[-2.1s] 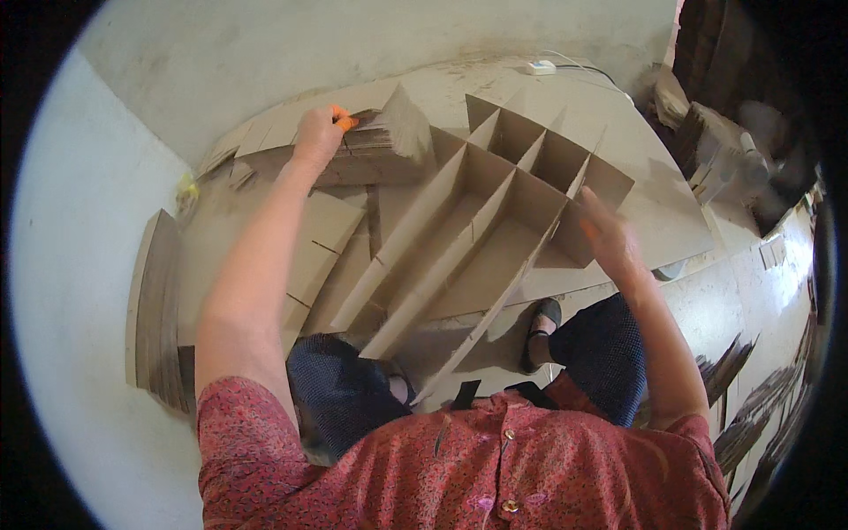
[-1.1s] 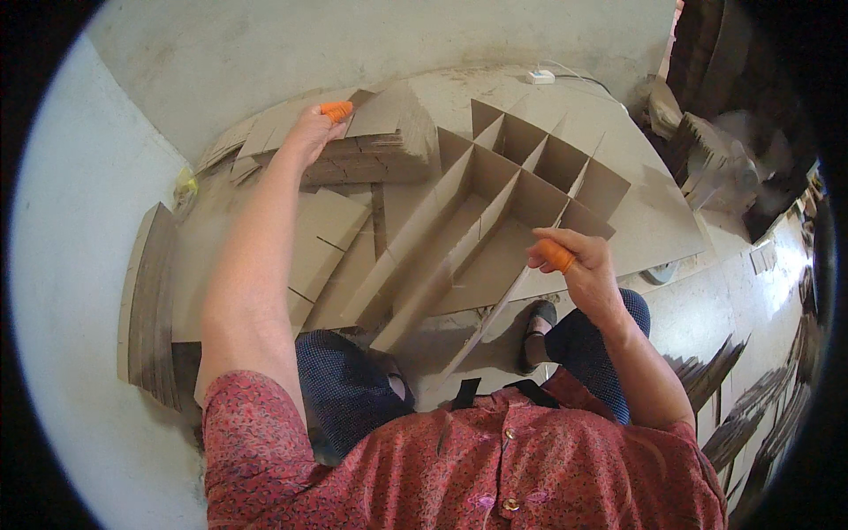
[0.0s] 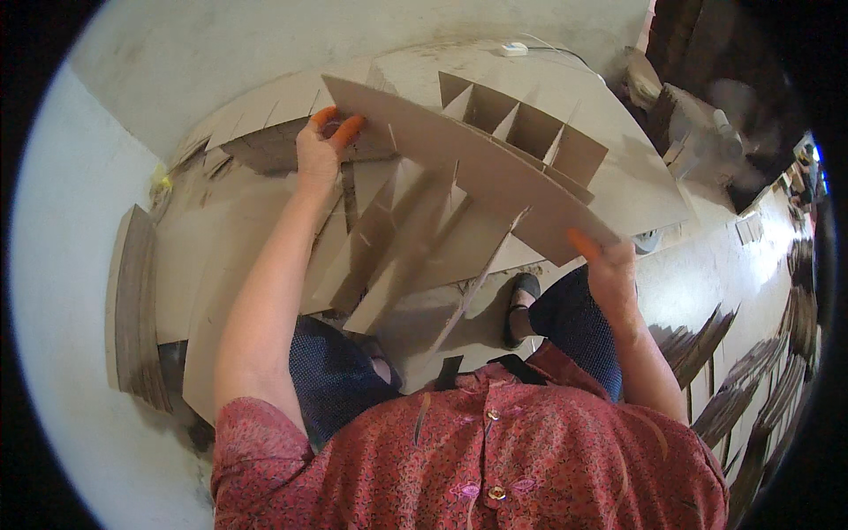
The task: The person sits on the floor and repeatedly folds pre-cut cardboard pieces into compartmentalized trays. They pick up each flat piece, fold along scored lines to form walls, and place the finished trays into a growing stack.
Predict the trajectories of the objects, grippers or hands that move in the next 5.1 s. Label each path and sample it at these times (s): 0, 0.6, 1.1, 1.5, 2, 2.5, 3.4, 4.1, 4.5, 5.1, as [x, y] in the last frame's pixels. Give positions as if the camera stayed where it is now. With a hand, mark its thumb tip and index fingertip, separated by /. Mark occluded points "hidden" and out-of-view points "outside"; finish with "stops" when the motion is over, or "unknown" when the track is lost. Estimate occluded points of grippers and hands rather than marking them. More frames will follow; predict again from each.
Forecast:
cardboard divider grid: [464, 205] [464, 205] [464, 205] [476, 200] [460, 187] [509, 140] [509, 140] [463, 189] [461, 185] [455, 182]
short slotted cardboard strip: [470, 162] [469, 171] [471, 196] [465, 205] [456, 187] [453, 188] stops
short slotted cardboard strip: hidden hidden hidden [294, 100] [276, 121] [408, 181] [416, 241] [408, 248] [411, 226] [393, 226]
left hand: [359, 121]/[344, 107] [359, 127]/[354, 118] [379, 184]/[366, 167] [384, 215]/[380, 200] [313, 130]/[305, 108] [416, 249]/[421, 215] [330, 203]/[335, 198] [429, 324]/[427, 311] [375, 298]/[362, 276] [383, 289]/[359, 265]
right hand: [572, 235]/[566, 226] [559, 248]/[550, 238] [554, 243]/[564, 191] [551, 256]/[523, 215] [528, 214]/[523, 176] [513, 203]/[502, 192] [532, 288]/[525, 274] [510, 284]/[510, 278] [516, 270]/[513, 260] [508, 271]/[488, 227]

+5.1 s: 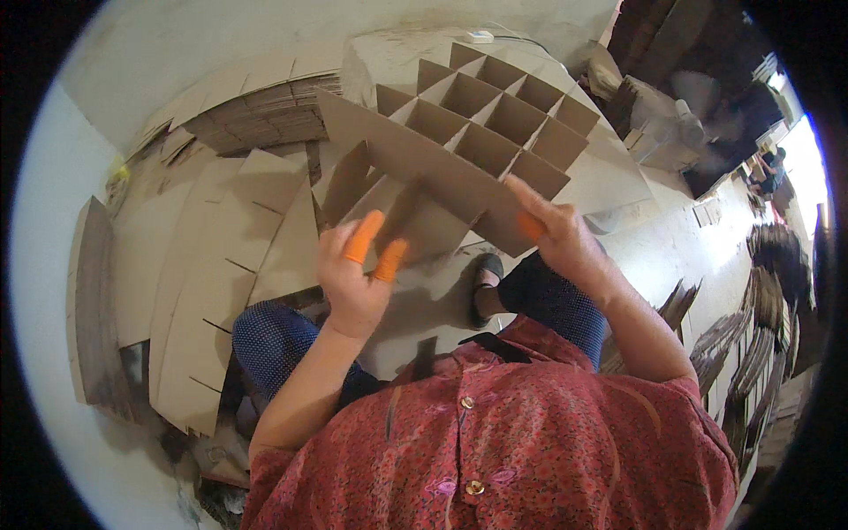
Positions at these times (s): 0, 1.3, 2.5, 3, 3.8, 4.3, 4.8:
cardboard divider grid: [470, 139] [471, 138] [754, 199] [655, 369] [678, 330] [678, 330] hidden
short slotted cardboard strip: hidden [251, 70] hidden hidden [276, 57] [261, 54] [427, 171]
left hand: [402, 244]/[378, 217] [338, 208]/[332, 209] [418, 280]/[423, 267] [397, 280]/[404, 270] [320, 67]/[317, 54] [289, 47]/[296, 46] [358, 241]/[342, 195]
right hand: [528, 223]/[511, 179] [451, 191]/[425, 163] [720, 263]/[747, 233] [637, 368]/[652, 359] [610, 295]/[621, 275] [528, 257]/[527, 234] [517, 233]/[507, 225]

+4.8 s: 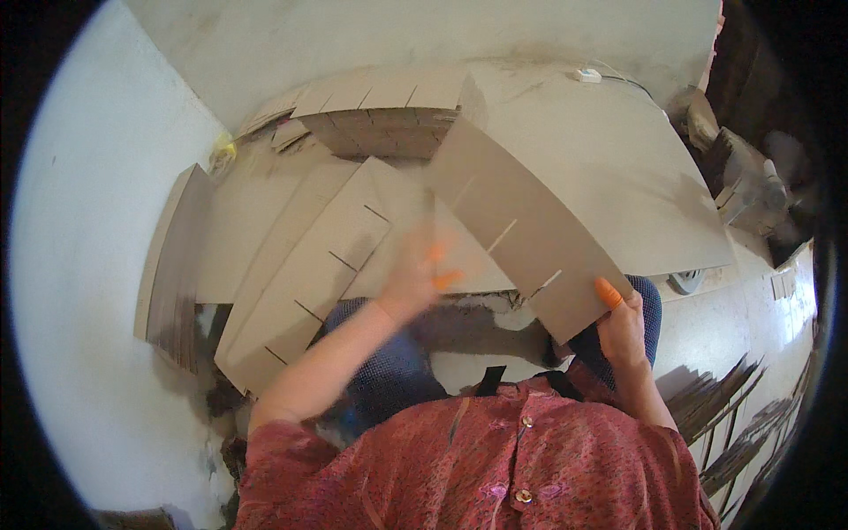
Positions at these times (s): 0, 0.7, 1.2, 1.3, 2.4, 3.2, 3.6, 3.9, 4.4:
short slotted cardboard strip: [523, 225] [511, 248] [499, 203] [499, 210] [477, 228] [498, 247] [513, 230] [508, 229] [496, 218]
long slotted cardboard strip: [311, 272] [302, 255] [451, 343] [462, 356] [456, 350] [487, 353] [470, 343] [465, 347] [475, 356]
long slotted cardboard strip: hidden hidden [301, 253] [301, 253] [292, 262] [429, 341] [444, 316] [445, 319] [440, 328]
long slotted cardboard strip: hidden hidden hidden hidden hidden [296, 246] [296, 249] [298, 249] [307, 283]
left hand: [454, 277]/[444, 234] [343, 240]/[334, 236] [478, 295]/[475, 288] [491, 303]/[488, 298] [313, 231]/[306, 231] [476, 281]/[475, 272] [321, 228]/[292, 216] [315, 233]/[304, 235] [359, 213]/[351, 214]
right hand: [596, 289]/[588, 280] [586, 316]/[581, 309] [581, 284]/[575, 280] [584, 284]/[579, 280] [530, 246]/[522, 222] [561, 279]/[537, 245] [566, 264]/[549, 234] [572, 275]/[553, 237] [578, 281]/[562, 242]

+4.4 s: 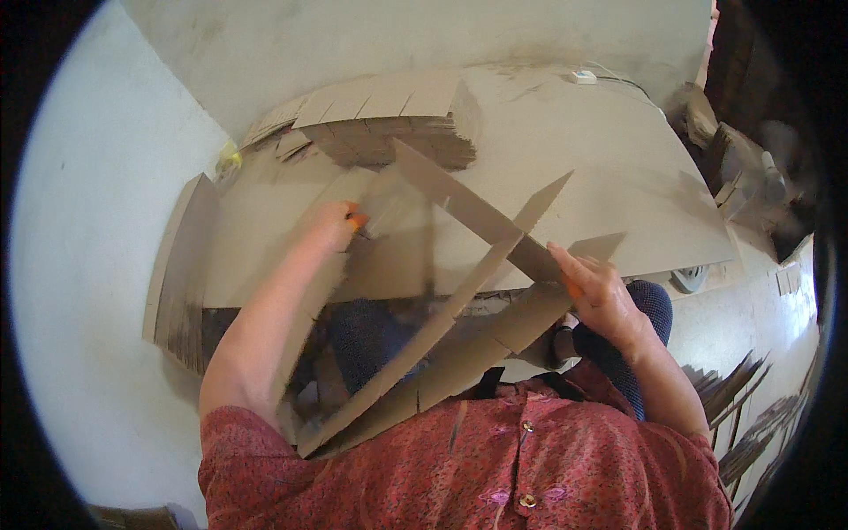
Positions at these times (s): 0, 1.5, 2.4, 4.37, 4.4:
short slotted cardboard strip: [490, 223] hidden hidden [607, 151] [607, 151]
long slotted cardboard strip: [470, 351] [527, 284] stops
long slotted cardboard strip: [437, 325] [521, 245] stops
long slotted cardboard strip: [318, 285] hidden [497, 214] [501, 224] [491, 225]
short slotted cardboard strip: [378, 101] [552, 146] [607, 162] [587, 211] [586, 210]
left hand: [367, 220]/[360, 220] [548, 226]/[563, 192] [459, 237]/[460, 224] [530, 196]/[514, 191] [517, 194]/[503, 190]
right hand: [572, 281]/[555, 244] [643, 188]/[632, 172] [676, 246]/[673, 236] [644, 287]/[637, 244] [644, 287]/[637, 244]

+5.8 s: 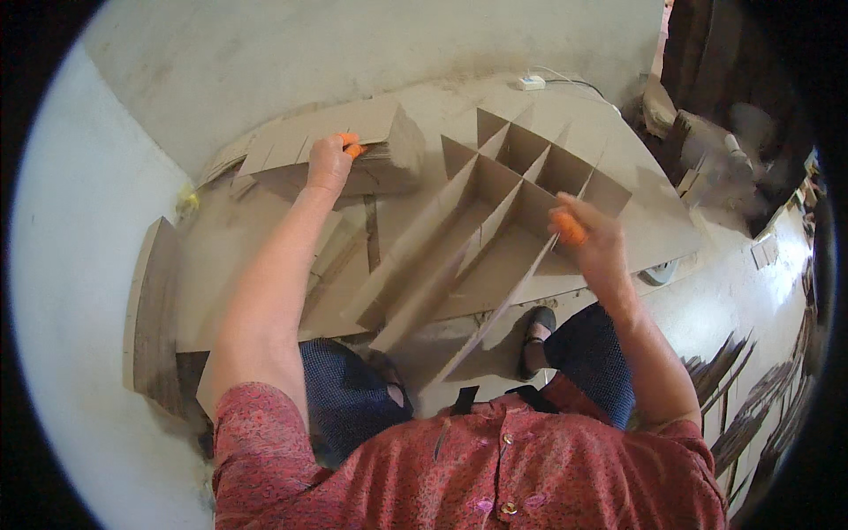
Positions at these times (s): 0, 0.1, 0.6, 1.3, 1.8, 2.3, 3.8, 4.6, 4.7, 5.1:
long slotted cardboard strip: [523, 285] [523, 285] [496, 324] [496, 324] [496, 324] [496, 324] [496, 324] hidden hidden hidden
long slotted cardboard strip: [464, 258] [464, 258] [464, 258] [464, 258] [464, 258] [468, 273] [484, 221] hidden hidden hidden
short slotted cardboard strip: [318, 136] [320, 133] [484, 187] [494, 205] [490, 234] [485, 236] [498, 198] stops
short slotted cardboard strip: hidden hidden hidden hidden hidden [321, 140] [317, 138] [469, 207] [469, 222] [465, 233]
cardboard divider grid: [497, 223] [497, 223] [492, 243] [492, 243] [492, 243] [504, 227] [493, 200] stops
left hand: [360, 143]/[357, 138] [357, 139]/[354, 136] [485, 267]/[494, 232] [401, 188]/[380, 155] [400, 193]/[396, 185] [450, 276]/[442, 259] [358, 139]/[362, 126] [379, 170]/[372, 152] [384, 180]/[381, 167] [373, 195]/[370, 189]
right hand: [561, 226]/[560, 203] [550, 242]/[546, 221] [581, 221]/[562, 211] [594, 277]/[590, 267] [576, 292]/[572, 285] [575, 285]/[565, 246] [570, 235]/[571, 203] [565, 291]/[559, 280] [554, 300]/[549, 294] [551, 294]/[546, 289]

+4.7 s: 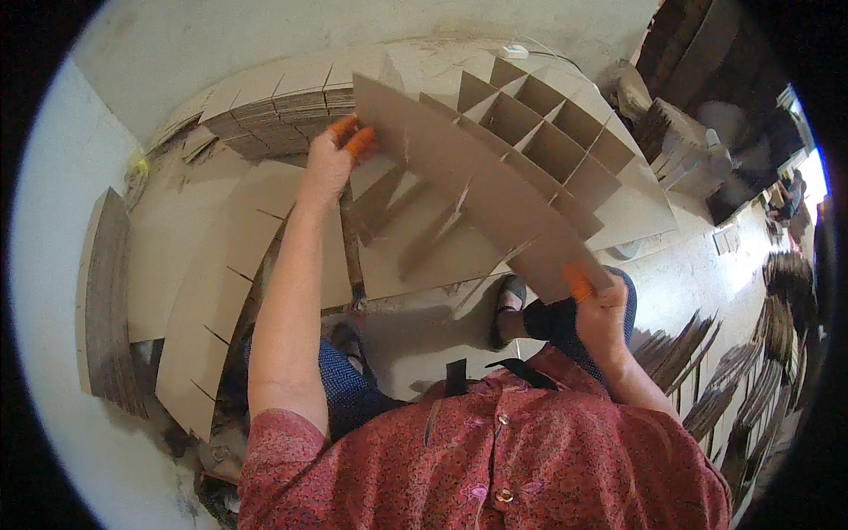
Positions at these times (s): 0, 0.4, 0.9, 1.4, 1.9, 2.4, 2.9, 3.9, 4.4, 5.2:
short slotted cardboard strip: [477, 183] [469, 195] [465, 195] [463, 215] hidden hidden hidden hidden hidden hidden
cardboard divider grid: [510, 156] [510, 156] [510, 156] [506, 175] [523, 189] [710, 237] [687, 406] [686, 371] [686, 371] hidden
short slotted cardboard strip: hidden hidden hidden [295, 77] [295, 77] hidden hidden [296, 76] [306, 73] [471, 203]
left hand: [372, 131]/[365, 118] [359, 148]/[353, 141] [370, 194]/[349, 171] [373, 207]/[363, 190] [443, 221]/[447, 204] [465, 270]/[467, 244] [452, 278]/[459, 262] [350, 84]/[350, 75] [345, 91]/[346, 78] [348, 264]/[315, 225]
right hand: [568, 272]/[562, 265] [558, 264]/[552, 260] [553, 258]/[571, 202] [505, 232]/[474, 190] [525, 230]/[546, 217] [689, 285]/[709, 251] [668, 396]/[680, 393] [662, 387]/[680, 375] [633, 320]/[646, 299] [538, 280]/[530, 272]

